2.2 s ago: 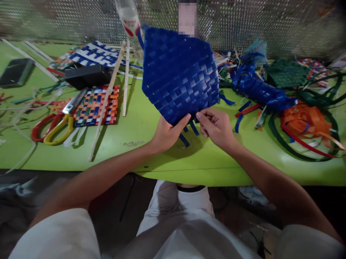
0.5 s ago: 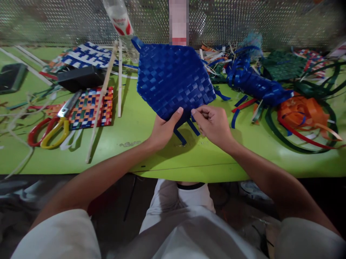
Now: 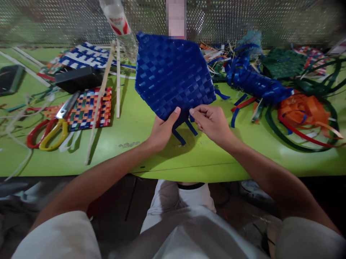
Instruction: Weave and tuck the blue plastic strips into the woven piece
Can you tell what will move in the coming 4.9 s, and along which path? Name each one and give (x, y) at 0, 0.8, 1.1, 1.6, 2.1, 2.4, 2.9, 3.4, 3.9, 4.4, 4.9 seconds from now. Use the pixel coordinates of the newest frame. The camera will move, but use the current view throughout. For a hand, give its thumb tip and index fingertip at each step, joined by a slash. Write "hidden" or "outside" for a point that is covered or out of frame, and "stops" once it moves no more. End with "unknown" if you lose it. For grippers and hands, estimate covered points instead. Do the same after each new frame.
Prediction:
blue woven plastic piece: (174, 77) (175, 78) (176, 77) (172, 76) (173, 78) (173, 77) (174, 79) (170, 76) (172, 80) (171, 93) (168, 127)
right hand: (184, 108)/(197, 123) (185, 108)/(195, 122) (185, 110)/(196, 122) (190, 107)/(192, 111) (192, 105)/(191, 109) (191, 104)/(193, 111) (190, 106)/(193, 110) (190, 111)/(187, 104) (194, 113)/(186, 109) (194, 120)/(188, 118) (192, 135)/(188, 137)

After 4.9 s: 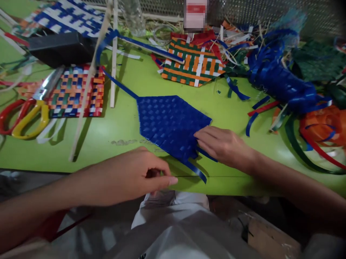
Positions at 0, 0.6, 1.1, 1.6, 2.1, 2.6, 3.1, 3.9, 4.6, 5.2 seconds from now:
blue woven plastic piece: (172, 124) (173, 116) (177, 118) (176, 116) stops
left hand: (181, 172)/(168, 181) (169, 135)/(193, 115) (178, 152)/(190, 130) (180, 154)/(191, 134) (184, 154)/(190, 138) (182, 155)/(191, 135) (183, 150)/(190, 132) (181, 150)/(188, 131) (184, 149)/(189, 126) (178, 141)/(189, 127)
right hand: (199, 139)/(194, 139) (208, 108)/(200, 106) (199, 131)/(196, 132) (203, 135)/(196, 136) (199, 136)/(193, 133) (200, 135)/(194, 134) (198, 134)/(194, 137) (195, 134)/(196, 138) (198, 142)/(192, 134) (197, 141)/(191, 130)

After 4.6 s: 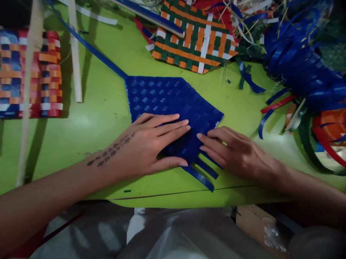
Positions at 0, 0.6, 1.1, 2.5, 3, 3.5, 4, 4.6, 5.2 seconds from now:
left hand: (187, 161)/(192, 129) (178, 149)/(191, 130) (180, 148)/(186, 131) (179, 147)/(188, 131) (179, 148)/(188, 130) (179, 148)/(187, 130) (182, 146)/(190, 127) (180, 149)/(191, 127) (179, 147)/(189, 126)
right hand: (204, 149)/(196, 140) (201, 147)/(195, 134) (202, 147)/(194, 136) (210, 145)/(200, 137) (209, 148)/(198, 136) (209, 147)/(198, 136) (207, 146)/(195, 135) stops

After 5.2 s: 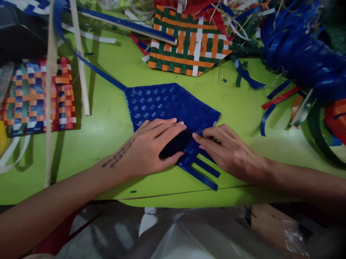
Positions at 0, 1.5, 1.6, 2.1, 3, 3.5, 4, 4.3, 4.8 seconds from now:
blue woven plastic piece: (170, 117) (172, 117) (172, 117) (172, 117) (181, 119) (196, 118) (196, 121) (190, 133) (195, 136)
left hand: (179, 149)/(187, 128) (182, 148)/(181, 122) (182, 148)/(181, 122) (182, 148)/(181, 122) (180, 114)/(171, 100) (197, 105)/(180, 83) (201, 111)/(186, 96) (187, 138)/(173, 120) (206, 134)/(197, 119)
right hand: (205, 147)/(191, 137) (192, 142)/(185, 130) (193, 142)/(184, 131) (195, 141)/(184, 131) (204, 124)/(223, 89) (231, 136)/(216, 116) (215, 127)/(211, 110) (215, 137)/(209, 120) (216, 141)/(212, 124)

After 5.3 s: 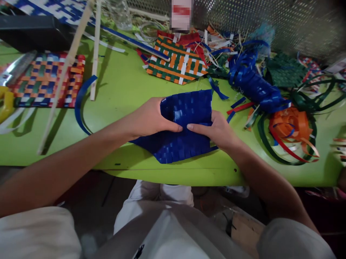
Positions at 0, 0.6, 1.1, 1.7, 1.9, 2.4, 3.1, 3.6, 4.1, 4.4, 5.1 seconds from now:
left hand: (187, 130)/(185, 112) (187, 131)/(184, 116) (190, 131)/(186, 116) (190, 131)/(184, 119) (190, 131)/(185, 116) (189, 131)/(187, 117) (189, 131)/(187, 118) (190, 132)/(185, 119) stops

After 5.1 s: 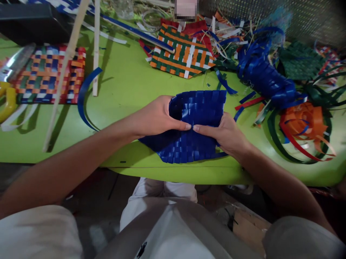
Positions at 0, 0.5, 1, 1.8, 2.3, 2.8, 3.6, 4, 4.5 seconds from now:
blue woven plastic piece: (184, 128) (183, 128) (184, 128) (182, 126) (183, 127) (181, 126) (177, 126) (169, 120) (178, 121)
left hand: (199, 131)/(193, 117) (198, 131)/(192, 118) (197, 130)/(193, 116) (195, 120)/(188, 111) (193, 125)/(189, 111) (191, 127)/(193, 111) (183, 115)/(182, 103) (180, 109)/(176, 99) (185, 114)/(184, 103)
right hand: (190, 128)/(191, 116) (191, 127)/(193, 117) (191, 130)/(191, 117) (191, 126)/(193, 117) (192, 128)/(194, 118) (191, 128)/(193, 117) (196, 123)/(199, 124) (202, 115)/(208, 120) (198, 126)/(200, 121)

